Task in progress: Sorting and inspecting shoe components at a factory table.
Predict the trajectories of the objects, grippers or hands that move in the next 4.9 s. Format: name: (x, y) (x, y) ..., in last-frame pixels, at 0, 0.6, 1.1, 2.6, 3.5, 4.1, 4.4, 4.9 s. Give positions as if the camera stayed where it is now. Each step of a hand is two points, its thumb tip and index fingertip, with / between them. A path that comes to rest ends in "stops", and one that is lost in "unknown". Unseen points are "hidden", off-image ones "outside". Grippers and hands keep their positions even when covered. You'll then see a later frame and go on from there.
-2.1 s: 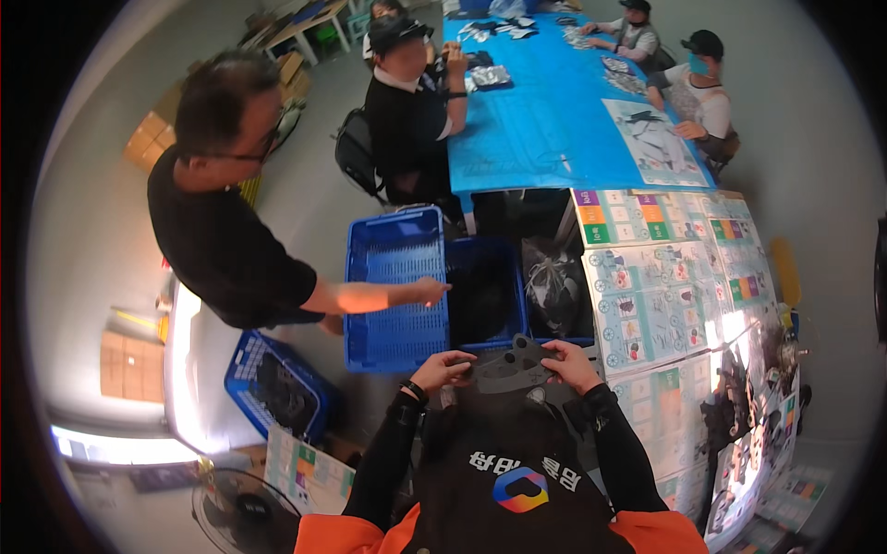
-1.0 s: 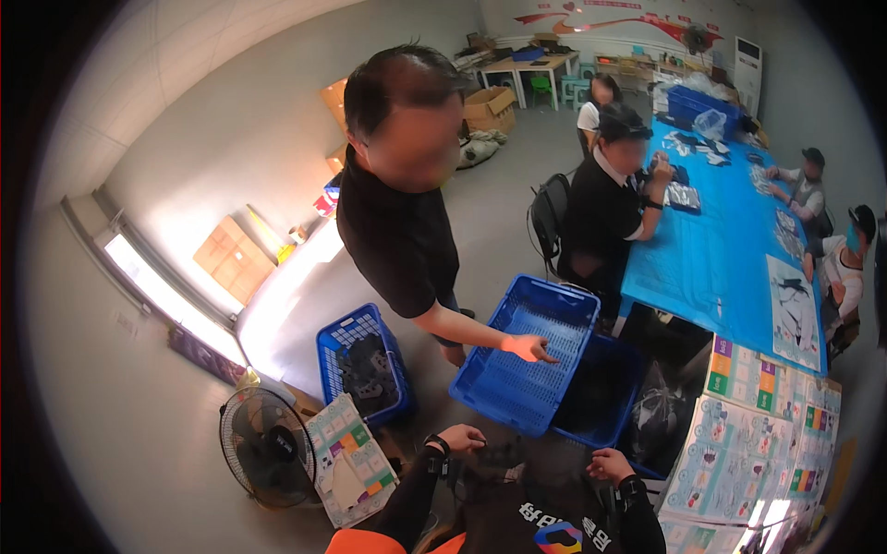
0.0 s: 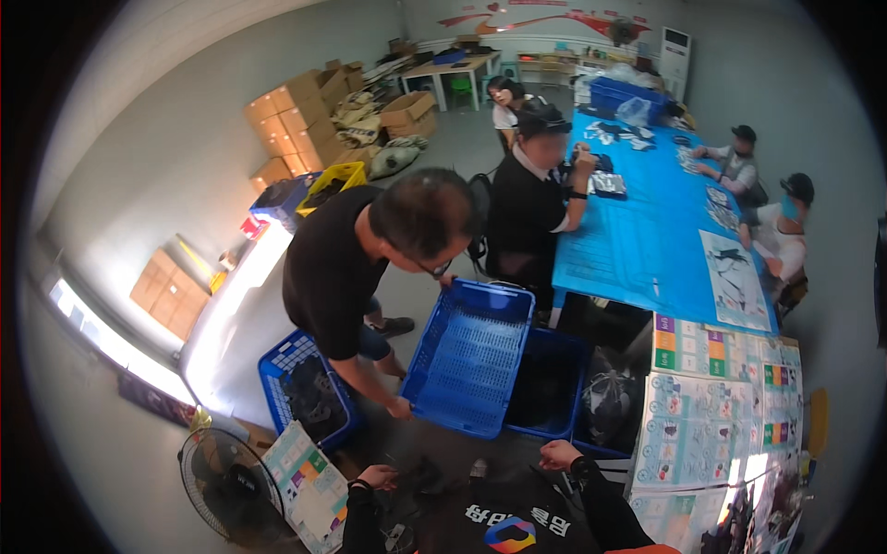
dark grey flat shoe component with holes: (420, 475) (427, 479) (421, 479) (358, 408) (275, 306) (275, 306) (275, 306) hidden
left hand: (397, 474)/(398, 474) (404, 475)/(404, 475) (395, 479)/(397, 480) (349, 425)/(352, 421) (360, 403)/(361, 392) (375, 423)/(379, 418) (375, 425)/(378, 421) (375, 430)/(379, 427)
right hand: (541, 450)/(540, 453) (551, 453)/(548, 455) (554, 456)/(551, 458) (545, 467)/(545, 471) (546, 463)/(548, 466) stops

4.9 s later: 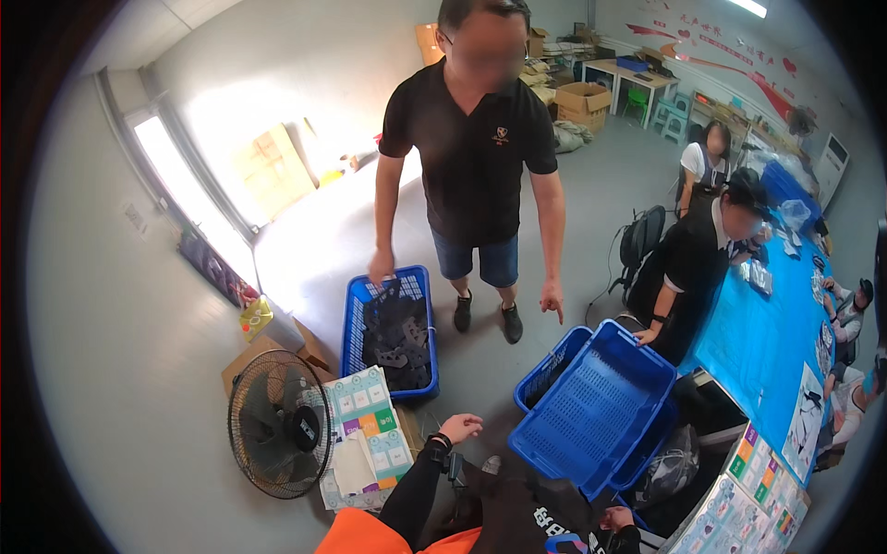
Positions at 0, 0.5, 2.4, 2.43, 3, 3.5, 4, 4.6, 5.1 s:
left hand: (478, 424)/(481, 421) (479, 423)/(482, 420) (483, 425)/(486, 423) (486, 425)/(488, 423) (527, 394)/(540, 396) (623, 451)/(632, 455) (501, 424)/(503, 422) (553, 441)/(577, 448) (605, 456)/(607, 448)
right hand: (607, 509)/(603, 510) (603, 506)/(600, 508) (621, 473)/(627, 470) (624, 471)/(631, 468) (592, 451)/(606, 419) (652, 489)/(656, 478) (670, 442)/(672, 390) (760, 412)/(716, 433) (785, 451)/(798, 429)

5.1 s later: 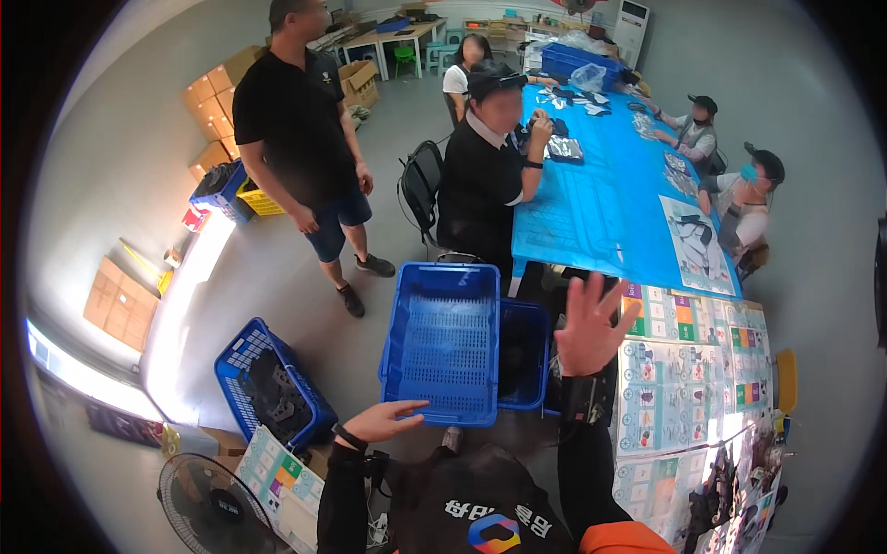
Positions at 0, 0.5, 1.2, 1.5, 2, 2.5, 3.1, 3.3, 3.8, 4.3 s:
left hand: (411, 411)/(425, 400) (409, 394)/(413, 388) (493, 341)/(490, 329) (511, 359)/(499, 331) (380, 265)/(346, 230) (507, 337)/(498, 325) (620, 304)/(616, 302) (707, 409)/(724, 432) outside (603, 203)/(565, 184)
right hand: (632, 305)/(617, 279) (618, 337)/(570, 323) (600, 389)/(586, 389) (608, 376)/(602, 374) (588, 377)/(580, 379) (618, 391)/(612, 394) (629, 406)/(620, 407) (623, 452)/(616, 453) (612, 518)/(605, 516) (668, 319)/(688, 301)

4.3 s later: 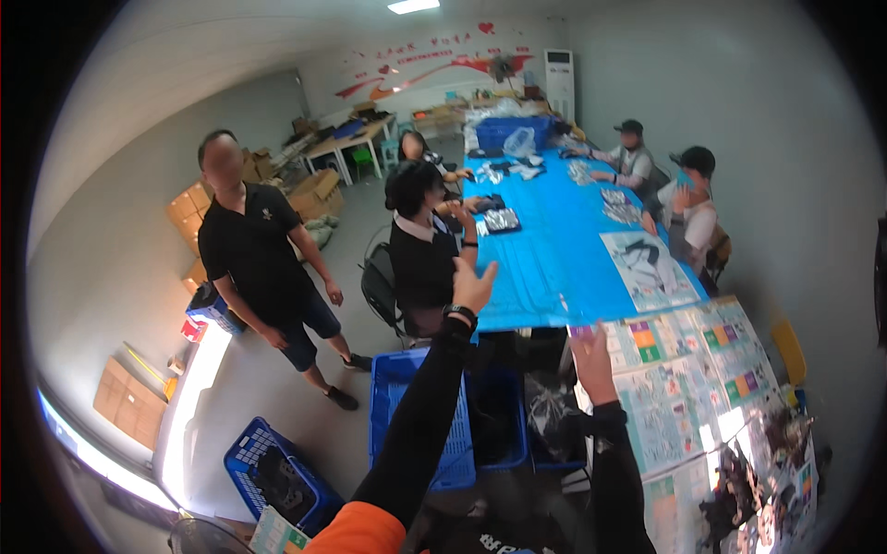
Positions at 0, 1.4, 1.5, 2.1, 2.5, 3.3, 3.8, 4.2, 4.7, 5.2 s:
left hand: (525, 271)/(494, 264) (655, 392)/(674, 348) (641, 398)/(659, 355) (554, 443)/(567, 439) (542, 453)/(557, 448) (549, 461)/(560, 461) (557, 464)/(568, 467) (561, 467)/(570, 468) (559, 469)/(569, 472) (543, 463)/(547, 454)
right hand: (599, 354)/(620, 333) (480, 385)/(464, 359) (493, 392)/(478, 366) (529, 481)/(522, 469) (518, 487)/(511, 477) (521, 496)/(515, 490) (529, 501)/(523, 497) (532, 500)/(524, 494) (531, 505)/(523, 498) (528, 491)/(520, 485)

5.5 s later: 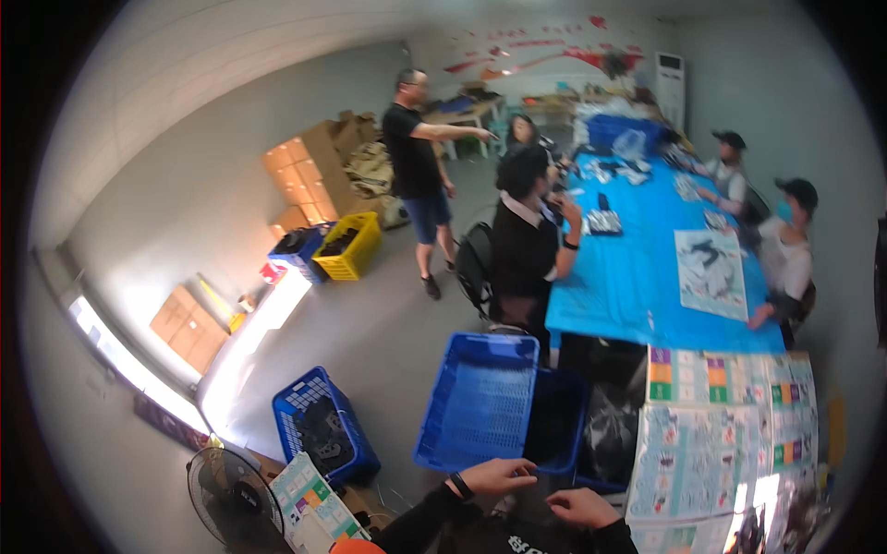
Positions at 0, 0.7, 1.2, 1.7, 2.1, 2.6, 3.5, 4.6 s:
left hand: (533, 480)/(533, 467) (513, 465)/(514, 452) (517, 468)/(519, 455) (516, 470)/(515, 458) (515, 472)/(515, 460) (519, 475)/(519, 462) (521, 472)/(521, 459) (465, 457)/(464, 451)

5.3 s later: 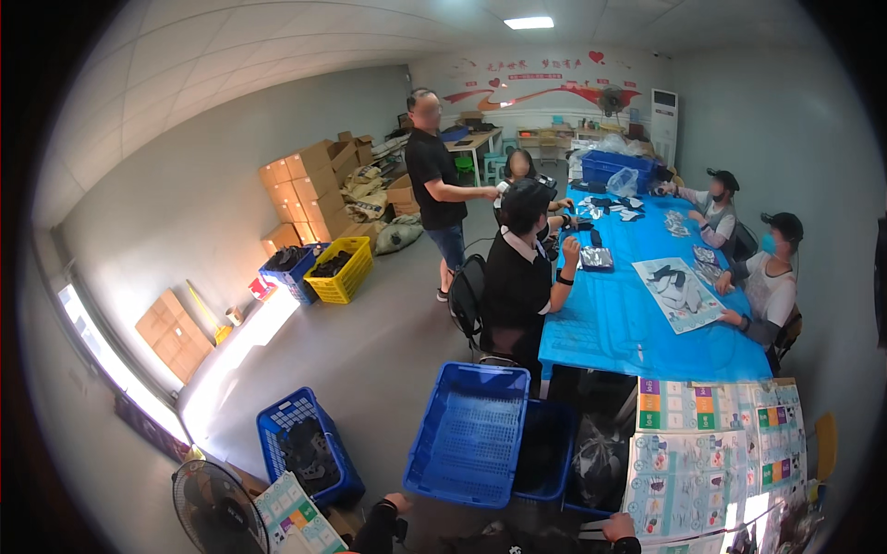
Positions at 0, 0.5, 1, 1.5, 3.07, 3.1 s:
clear plastic bag of dark shoe parts: (597, 464) (597, 464) (597, 464) (597, 464) (593, 436) (594, 432)
left hand: (413, 506)/(406, 506) (442, 530)/(436, 538) (437, 526)/(435, 531) (428, 529)/(427, 534) (435, 517)/(434, 520) (438, 514)/(437, 517)
right hand: (602, 526)/(609, 524) (613, 538)/(627, 534) (615, 533)/(623, 533) (587, 500)/(589, 510) (600, 432)/(606, 437) (601, 429)/(608, 434)

